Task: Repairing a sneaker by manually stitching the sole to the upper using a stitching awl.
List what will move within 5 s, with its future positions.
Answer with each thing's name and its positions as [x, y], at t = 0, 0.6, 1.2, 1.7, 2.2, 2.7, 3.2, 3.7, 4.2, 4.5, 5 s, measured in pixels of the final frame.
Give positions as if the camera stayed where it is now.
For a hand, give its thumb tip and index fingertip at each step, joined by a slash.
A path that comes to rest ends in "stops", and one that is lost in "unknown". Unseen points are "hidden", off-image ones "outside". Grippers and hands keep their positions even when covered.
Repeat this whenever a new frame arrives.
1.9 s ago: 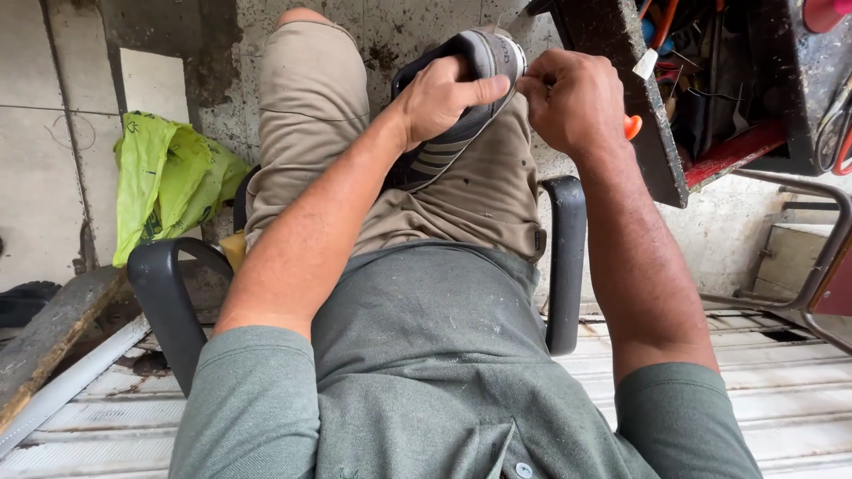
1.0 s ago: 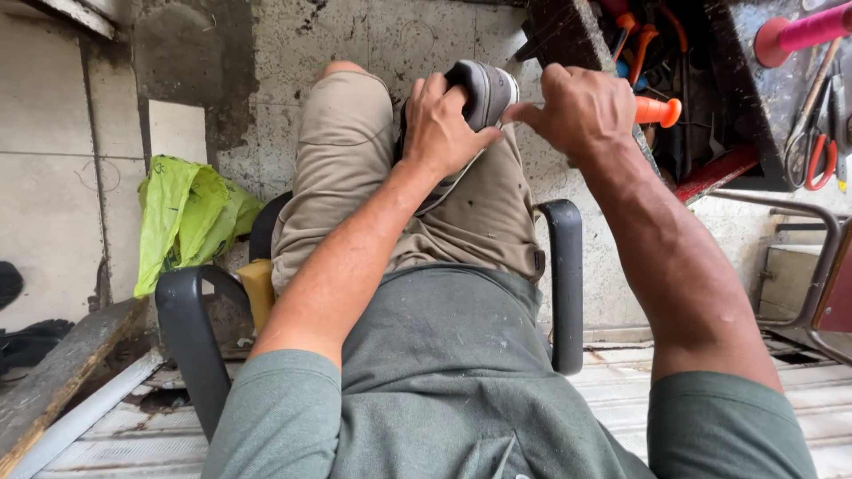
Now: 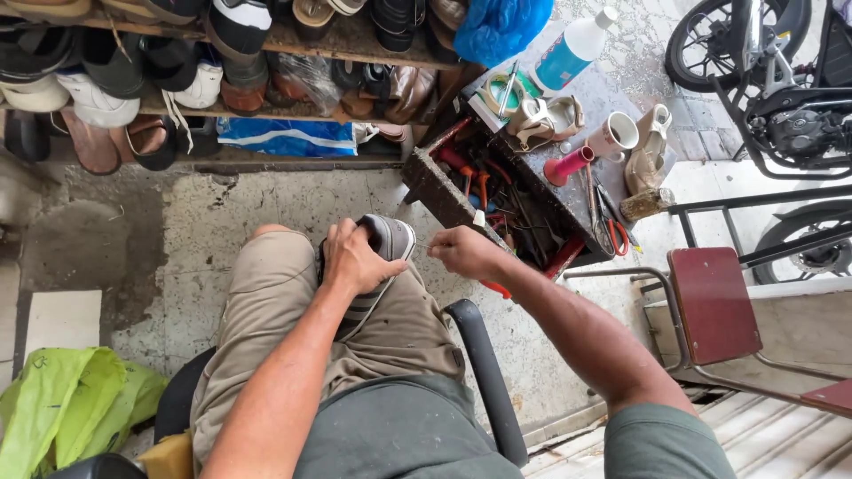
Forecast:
gray sneaker with white sole: [379, 253] [372, 256] [374, 249] [368, 248] [378, 249] [358, 257] [331, 268] stops
orange-handled stitching awl: [487, 282] [497, 250] [486, 232] [449, 248] [469, 262] [439, 329] [394, 378] stops
thin black stitching thread: hidden hidden hidden hidden hidden hidden [408, 230] [388, 239] [391, 236] [391, 232] hidden
left hand: [404, 265]/[370, 246] [404, 262]/[362, 238] [404, 259]/[367, 240] [412, 260]/[347, 236] [411, 261]/[358, 234] [386, 281]/[338, 238] [318, 283]/[300, 250] [329, 240]/[325, 234] [384, 242]/[386, 226] [385, 237]/[380, 240] [375, 233]/[378, 237]
right hand: [433, 252]/[428, 258] [432, 246]/[433, 249] [405, 248]/[429, 240] [452, 243]/[441, 232] [470, 271]/[453, 246] [449, 348]/[437, 318] [415, 301]/[423, 266] [403, 234]/[401, 232] [410, 231]/[403, 229] [398, 241]/[399, 231] [386, 231]/[386, 225]

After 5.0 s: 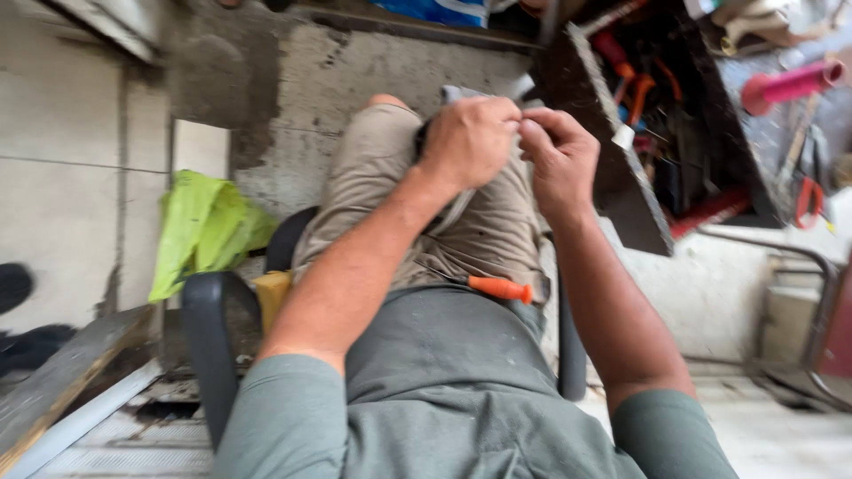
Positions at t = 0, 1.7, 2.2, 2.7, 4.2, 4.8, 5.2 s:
gray sneaker with white sole: [446, 153] [446, 153] [446, 153] [446, 153] [457, 132] [457, 139] [453, 144]
thin black stitching thread: hidden hidden hidden hidden [419, 136] [365, 201] [364, 215]
left hand: [510, 120]/[511, 126] [462, 98]/[464, 31] [467, 115]/[462, 49] [312, 81]/[287, 65] [374, 140]/[367, 177] [273, 238]/[265, 272] [258, 270]/[251, 303]

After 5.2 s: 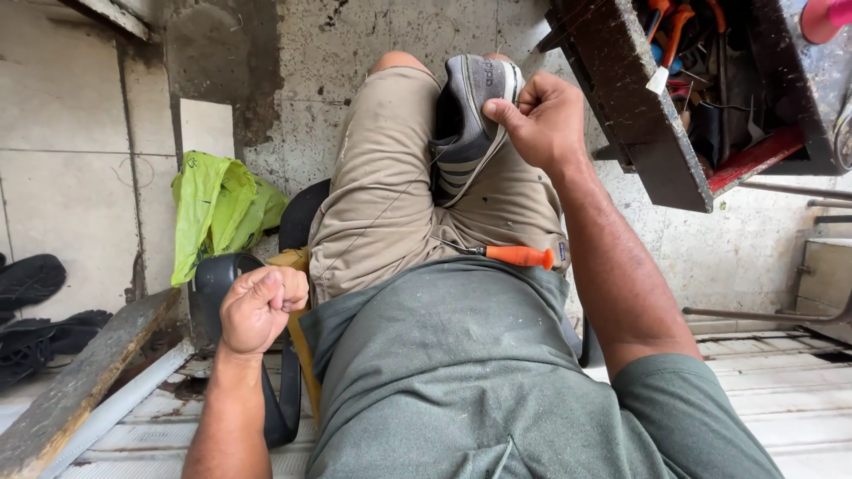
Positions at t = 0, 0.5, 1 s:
gray sneaker with white sole: [470, 126] [469, 105] [495, 109]
orange-handled stitching awl: [503, 253] [503, 249] [584, 200]
thin black stitching thread: [379, 213] [535, 61] hidden
left hand: [275, 275]/[272, 307] [414, 133]/[376, 56] [494, 119]/[498, 55]
right hand: [486, 105]/[532, 115] [502, 261]/[519, 235] [582, 226]/[581, 200]

